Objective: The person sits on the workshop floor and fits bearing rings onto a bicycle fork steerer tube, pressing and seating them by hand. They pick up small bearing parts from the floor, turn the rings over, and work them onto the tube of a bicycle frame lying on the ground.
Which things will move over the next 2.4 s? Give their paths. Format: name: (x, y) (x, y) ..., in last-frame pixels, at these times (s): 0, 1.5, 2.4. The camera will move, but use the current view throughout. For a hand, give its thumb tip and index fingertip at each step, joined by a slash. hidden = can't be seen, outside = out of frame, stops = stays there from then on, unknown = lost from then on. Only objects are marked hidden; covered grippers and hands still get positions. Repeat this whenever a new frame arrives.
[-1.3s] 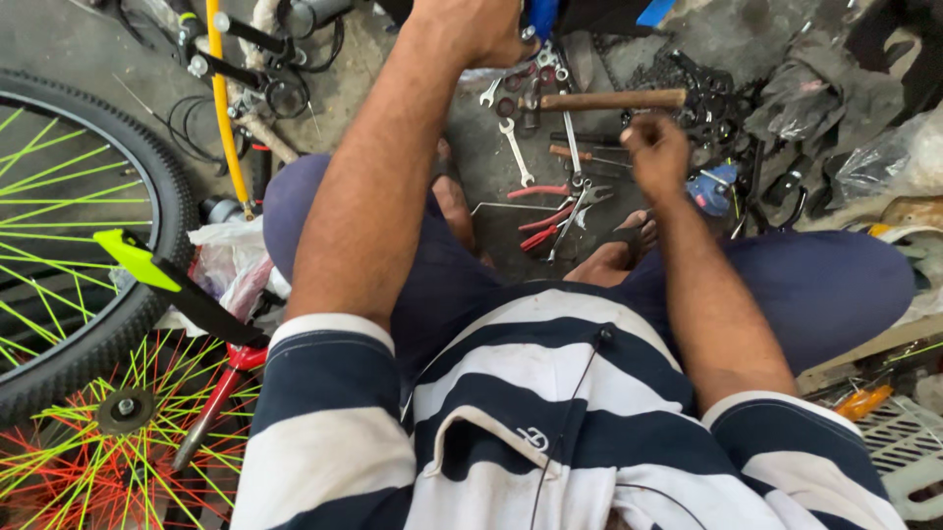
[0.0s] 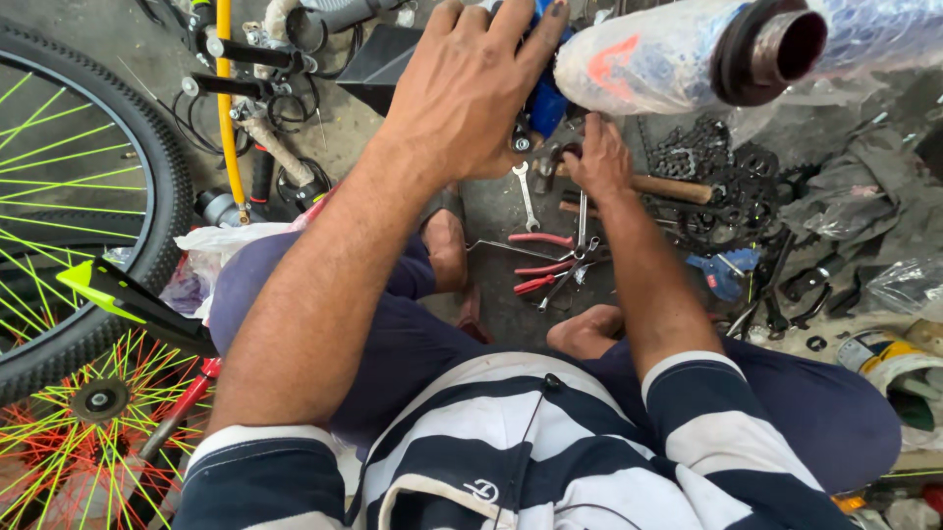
wooden-handled hammer: (622, 181) (600, 167) (602, 163)
left hand: (502, 143)/(554, 3) (516, 138)/outside (522, 133)/outside
right hand: (560, 151)/(586, 100) (557, 112)/(565, 108) (564, 128)/(583, 120)

